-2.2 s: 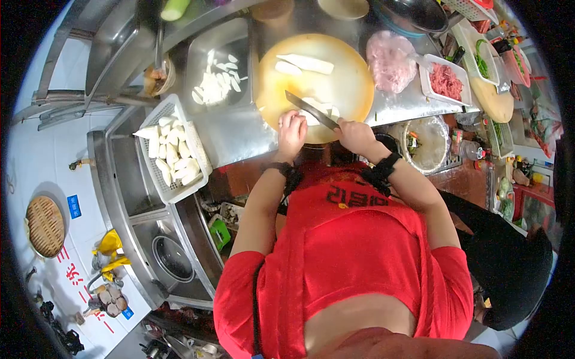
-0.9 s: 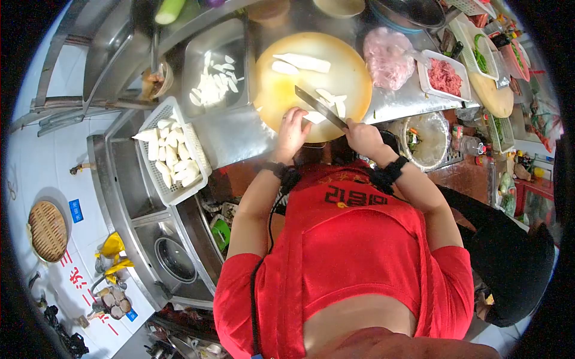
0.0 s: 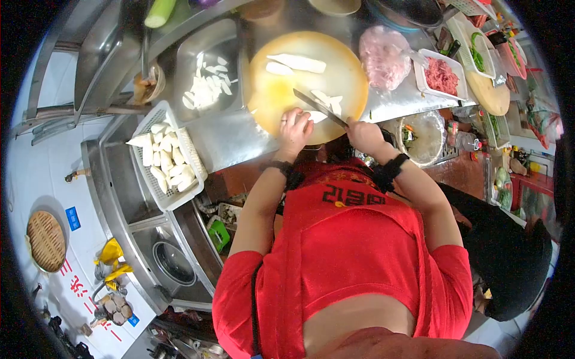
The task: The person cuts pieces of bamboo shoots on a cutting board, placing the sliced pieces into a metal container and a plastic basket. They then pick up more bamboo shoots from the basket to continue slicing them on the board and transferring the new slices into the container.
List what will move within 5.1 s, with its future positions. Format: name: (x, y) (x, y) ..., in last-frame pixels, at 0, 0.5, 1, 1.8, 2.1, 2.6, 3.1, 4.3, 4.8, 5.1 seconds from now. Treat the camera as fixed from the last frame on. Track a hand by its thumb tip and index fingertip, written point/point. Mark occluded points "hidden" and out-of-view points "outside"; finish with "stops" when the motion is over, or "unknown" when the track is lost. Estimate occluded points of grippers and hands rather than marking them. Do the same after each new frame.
cleaver: (321, 108) (320, 108) (316, 108) (313, 109) stops
right hand: (346, 129)/(352, 126) (348, 127)/(353, 122) (342, 129)/(348, 126) (339, 128)/(346, 126) (339, 127)/(346, 125) (340, 127)/(346, 125) (338, 130)/(346, 126) (336, 128)/(343, 123) (333, 128)/(340, 124) (337, 131)/(345, 127)

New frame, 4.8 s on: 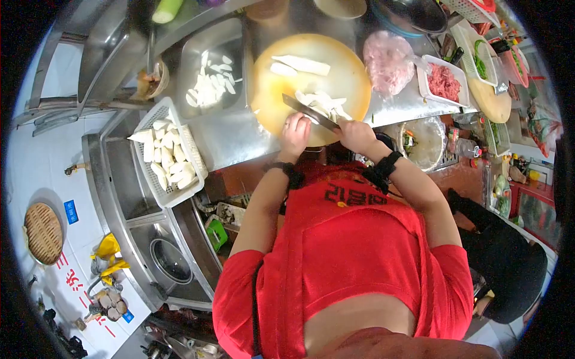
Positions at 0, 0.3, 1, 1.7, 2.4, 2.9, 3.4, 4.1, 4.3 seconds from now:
cleaver: (312, 112) (314, 113) (315, 114) (307, 111) (346, 116) (369, 112) (346, 132) (246, 71) (255, 70)
pile of bamboo shoot slices: (324, 103) (324, 103) (324, 103) (324, 103) (323, 103) (327, 108) (332, 103) (207, 75) (211, 88)
left hand: (309, 122)/(307, 120) (309, 122)/(307, 120) (308, 122)/(306, 120) (310, 123)/(307, 119) (338, 114)/(341, 108) (314, 104)/(307, 91) (346, 111)/(331, 93) (219, 63)/(201, 58) (222, 62)/(205, 53)
right hand: (335, 130)/(342, 127) (339, 133)/(347, 130) (341, 135)/(348, 131) (328, 131)/(337, 128) (361, 130)/(357, 121) (387, 146)/(389, 134) (355, 147)/(350, 145) (269, 94)/(272, 96) (273, 99)/(276, 102)

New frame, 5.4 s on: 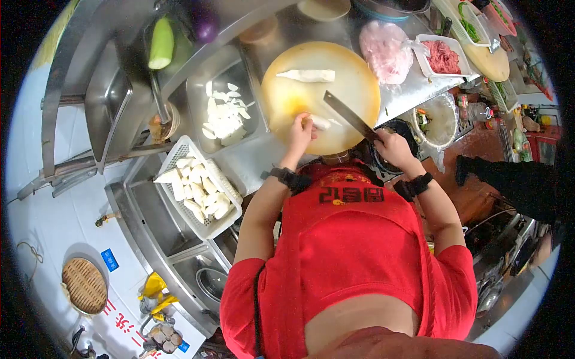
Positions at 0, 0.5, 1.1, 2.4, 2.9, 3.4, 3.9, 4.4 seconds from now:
cleaver: (350, 116) (337, 122) (324, 122) (334, 120) (332, 119) (326, 117) (326, 116) (321, 116)
right hand: (377, 142)/(377, 134) (368, 143)/(370, 137) (355, 138)/(355, 133) (360, 139)/(366, 135) (357, 138)/(364, 133) (352, 137)/(359, 135) (351, 133)/(359, 131) (345, 136)/(352, 133)

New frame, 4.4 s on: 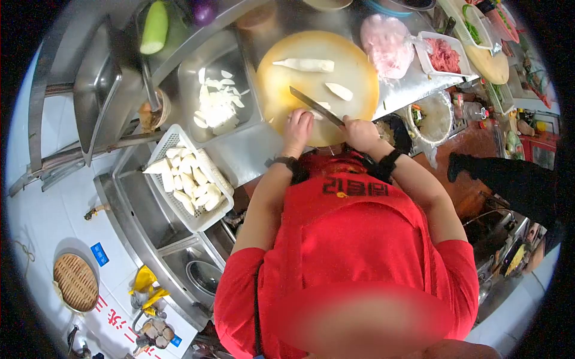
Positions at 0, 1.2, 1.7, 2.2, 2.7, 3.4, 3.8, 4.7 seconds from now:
cleaver: (318, 107) (326, 101) (319, 109) (317, 109) (316, 109) (314, 109) (316, 111) (326, 128)
left hand: (312, 118)/(310, 116) (312, 116)/(313, 111) (312, 121)/(311, 118) (313, 123)/(314, 118) (312, 122)/(312, 118) (313, 120)/(312, 118) (313, 121)/(312, 117) (335, 84)/(335, 75)
right hand: (342, 129)/(349, 125) (352, 124)/(357, 121) (344, 129)/(352, 125) (347, 129)/(351, 126) (342, 127)/(349, 123) (341, 128)/(348, 124) (342, 132)/(349, 127) (348, 140)/(352, 136)

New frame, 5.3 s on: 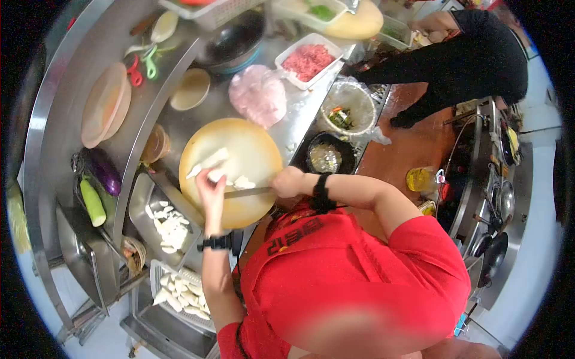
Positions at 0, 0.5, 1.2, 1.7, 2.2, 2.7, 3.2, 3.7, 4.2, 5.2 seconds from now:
cleaver: (249, 192) (246, 181) (242, 188) (239, 189) (238, 189) (237, 190) (237, 192) (241, 184) (240, 188) (237, 191)
bamboo shoot half: (217, 175) (248, 193) stops
left hand: (224, 176)/(210, 169) (243, 202)/(236, 198) (240, 202)/(237, 201) (241, 202)/(238, 201) (240, 202)/(237, 202) (240, 202)/(238, 202) (241, 202)/(239, 202) (241, 200)/(238, 198) (244, 206)/(239, 202) (241, 204)/(239, 202)
right hand: (278, 190)/(278, 186) (276, 181)/(278, 175) (268, 188)/(274, 181) (267, 190)/(273, 183) (266, 190)/(270, 183) (265, 189)/(269, 183) (264, 195)/(268, 187) (267, 188)/(274, 180) (268, 191)/(273, 183) (264, 193)/(269, 186)

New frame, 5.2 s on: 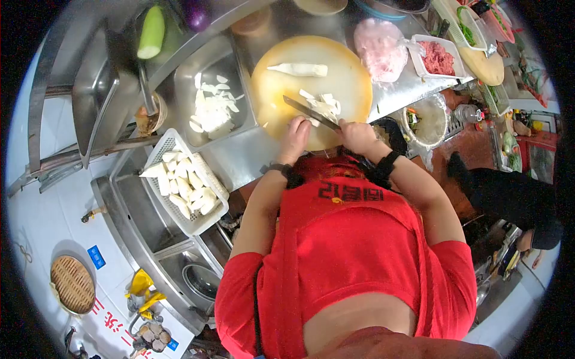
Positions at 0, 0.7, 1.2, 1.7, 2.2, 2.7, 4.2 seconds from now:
cleaver: (313, 112) (312, 114) (312, 113) (314, 114) (314, 117) (313, 114) (349, 110)
left hand: (309, 126)/(308, 123) (309, 126)/(308, 121) (309, 127)/(309, 123) (309, 126)/(308, 123) (309, 127)/(308, 123) (310, 128)/(308, 124) (342, 115)/(341, 110)
right hand: (338, 131)/(345, 128) (339, 131)/(345, 129) (339, 133)/(346, 131) (339, 133)/(347, 130) (340, 136)/(347, 131) (340, 136)/(346, 131) (370, 126)/(370, 111)

